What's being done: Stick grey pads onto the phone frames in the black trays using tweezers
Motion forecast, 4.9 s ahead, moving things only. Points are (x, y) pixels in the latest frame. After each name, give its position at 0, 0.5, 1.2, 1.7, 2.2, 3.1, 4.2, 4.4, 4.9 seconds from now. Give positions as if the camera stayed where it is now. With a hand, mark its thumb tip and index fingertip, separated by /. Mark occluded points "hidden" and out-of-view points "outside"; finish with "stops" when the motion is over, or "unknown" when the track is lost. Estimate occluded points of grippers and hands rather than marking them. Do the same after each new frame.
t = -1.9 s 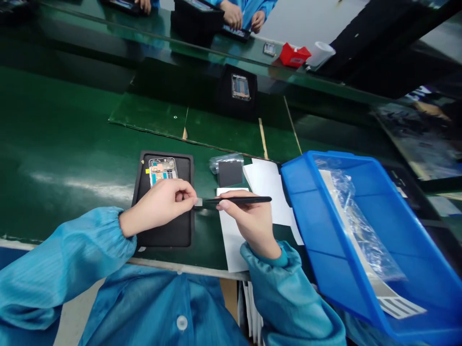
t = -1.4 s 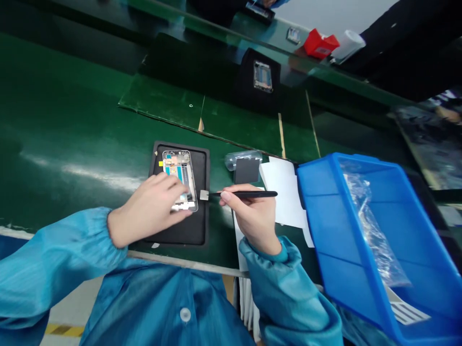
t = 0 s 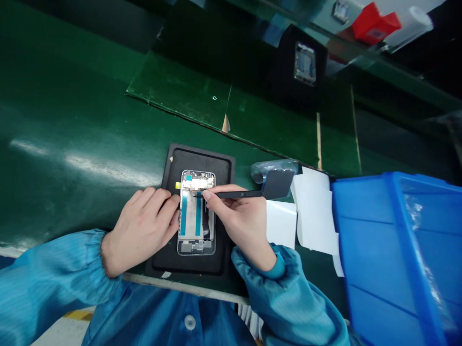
black tweezers: (231, 194) (231, 194) (228, 195) (283, 204) (368, 201) (359, 207) (362, 210) (358, 205) (262, 198)
left hand: (176, 211)/(178, 200) (175, 211)/(178, 200) (181, 216)/(191, 196) (181, 217)/(192, 200) (179, 219)/(184, 206) (293, 181)/(293, 176) (294, 181)/(284, 179) (276, 175)/(282, 155) (182, 197)/(189, 189)
right hand: (204, 191)/(207, 193) (204, 192)/(206, 193) (204, 192)/(205, 192) (252, 197)/(253, 197) (329, 187)/(329, 185) (341, 196)/(342, 192) (337, 197)/(340, 194) (337, 195)/(336, 193) (238, 194)/(237, 196)

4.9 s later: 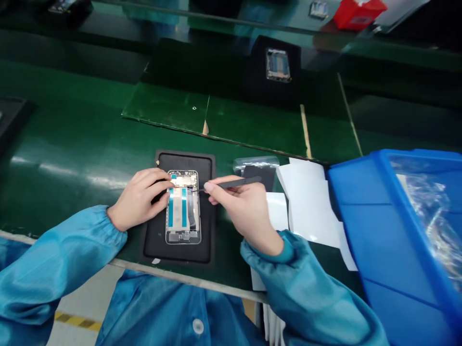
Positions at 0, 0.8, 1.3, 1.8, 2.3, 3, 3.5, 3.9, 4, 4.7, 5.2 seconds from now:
black tweezers: (228, 185) (206, 177) (204, 178) (222, 180) (306, 185) (320, 189) (321, 188) (332, 189) (341, 190) (268, 83) (236, 87)
black tray with phone frame: (182, 208) (182, 208) (182, 208) (182, 208) (143, 203) (125, 170) (125, 170) hidden hidden hidden hidden
black tray with phone frame: hidden hidden (262, 56) (262, 56) (262, 56) (262, 56) (252, 63) (242, 70) (226, 81) (197, 101) (193, 100)
stack of black trays with phone frames: (276, 70) (276, 70) (276, 70) (276, 70) (276, 70) (276, 70) (263, 88) (252, 105) (237, 114) (201, 130) (177, 127)
left hand: (168, 192)/(174, 186) (168, 191)/(177, 184) (168, 191)/(176, 183) (167, 199)/(177, 187) (122, 175)/(124, 156) (273, 120)/(275, 109) unknown
right hand: (207, 183)/(209, 185) (183, 179)/(189, 180) (183, 179)/(188, 180) (198, 178)/(203, 178) (278, 178)/(280, 176) (306, 179)/(299, 178) (311, 179)/(304, 177) (315, 177)/(307, 176) (321, 177)/(311, 176) (255, 85)/(254, 89) (215, 94)/(219, 108)

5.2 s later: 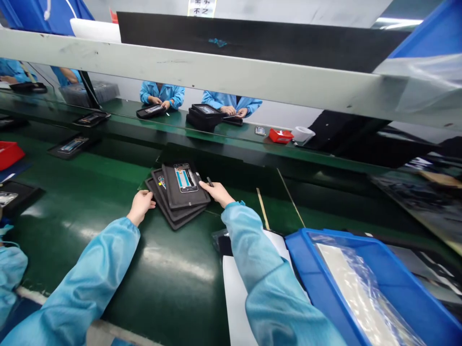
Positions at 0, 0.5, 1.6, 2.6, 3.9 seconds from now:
black tweezers: (210, 182) (206, 185) (278, 266) (268, 253) (210, 252)
black tray with phone frame: (185, 184) (189, 186) (179, 282) (179, 274) (179, 274)
stack of black trays with phone frames: (173, 204) (187, 188) stops
left hand: (157, 191)/(155, 191) (176, 182)/(173, 179) (179, 271)/(176, 251) (238, 241)/(239, 244) (174, 251)/(176, 250)
right hand: (198, 185)/(201, 191) (198, 186)/(197, 187) (260, 261)/(260, 260) (252, 248)/(254, 245) (193, 248)/(195, 251)

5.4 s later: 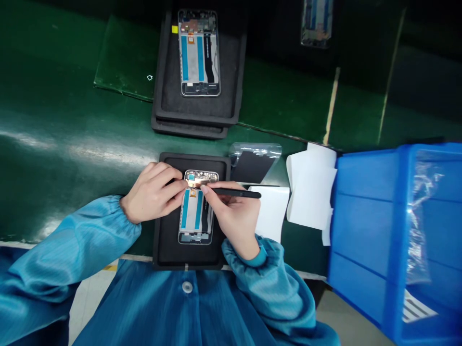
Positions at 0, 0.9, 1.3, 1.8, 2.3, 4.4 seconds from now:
black tweezers: (230, 192) (315, 223) (355, 236) (393, 273) hidden hidden
white backing sheet: (268, 215) (268, 215) (269, 230) (379, 211) outside outside
left hand: (183, 191)/(187, 186) (210, 205)/(217, 195) (258, 194)/(255, 189) (320, 260)/(314, 259) unknown
right hand: (203, 187)/(207, 185) (284, 210)/(287, 206) (326, 220)/(325, 216) (401, 257)/(353, 239) unknown

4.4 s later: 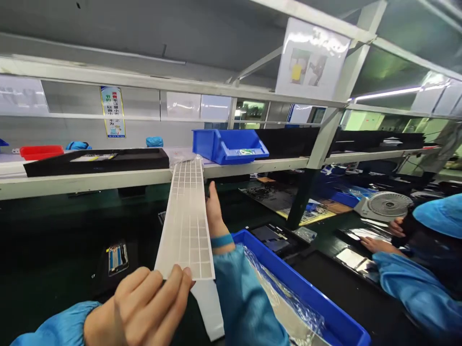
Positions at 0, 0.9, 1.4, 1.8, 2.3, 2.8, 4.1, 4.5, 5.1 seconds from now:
black tweezers: hidden (216, 280) (214, 286) (212, 290) (209, 291) (209, 299) (224, 334) (207, 318) (209, 321)
sheet of grey pads: (186, 221) (181, 258) (193, 260) (188, 272) (183, 266) (186, 272) outside outside outside
left hand: (180, 291)/(190, 283) (176, 285)/(173, 299) (180, 279)/(180, 282) (184, 286)/(182, 282) (185, 287)/(182, 289) (184, 293)/(182, 293) outside/(183, 340) outside/(187, 340) outside/(190, 343)
right hand: (210, 188)/(190, 202) (196, 277)/(200, 287) unknown

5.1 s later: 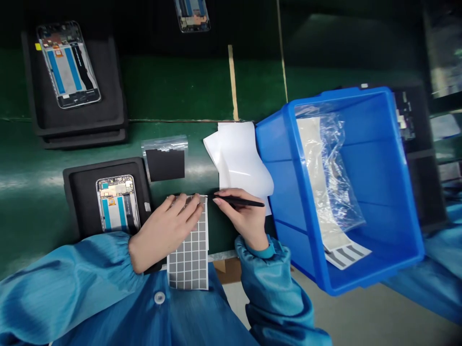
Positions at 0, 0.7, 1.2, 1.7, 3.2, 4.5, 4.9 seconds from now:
black tweezers: (238, 200) (238, 200) (238, 200) (238, 200) (182, 227) (130, 202) (130, 202)
small grey pad: hidden hidden hidden (202, 200) (139, 228) (104, 205) (105, 205)
left hand: (191, 221)/(202, 204) (191, 221)/(202, 204) (191, 221)/(202, 204) (193, 222)/(200, 203) (127, 221)/(131, 222) (100, 228)/(101, 219) (100, 229)/(101, 219)
right hand: (216, 199)/(219, 194) (216, 199)/(219, 195) (216, 199)/(220, 195) (217, 198)/(221, 195) (160, 225)/(169, 220) (110, 203)/(118, 201) (112, 203)/(118, 201)

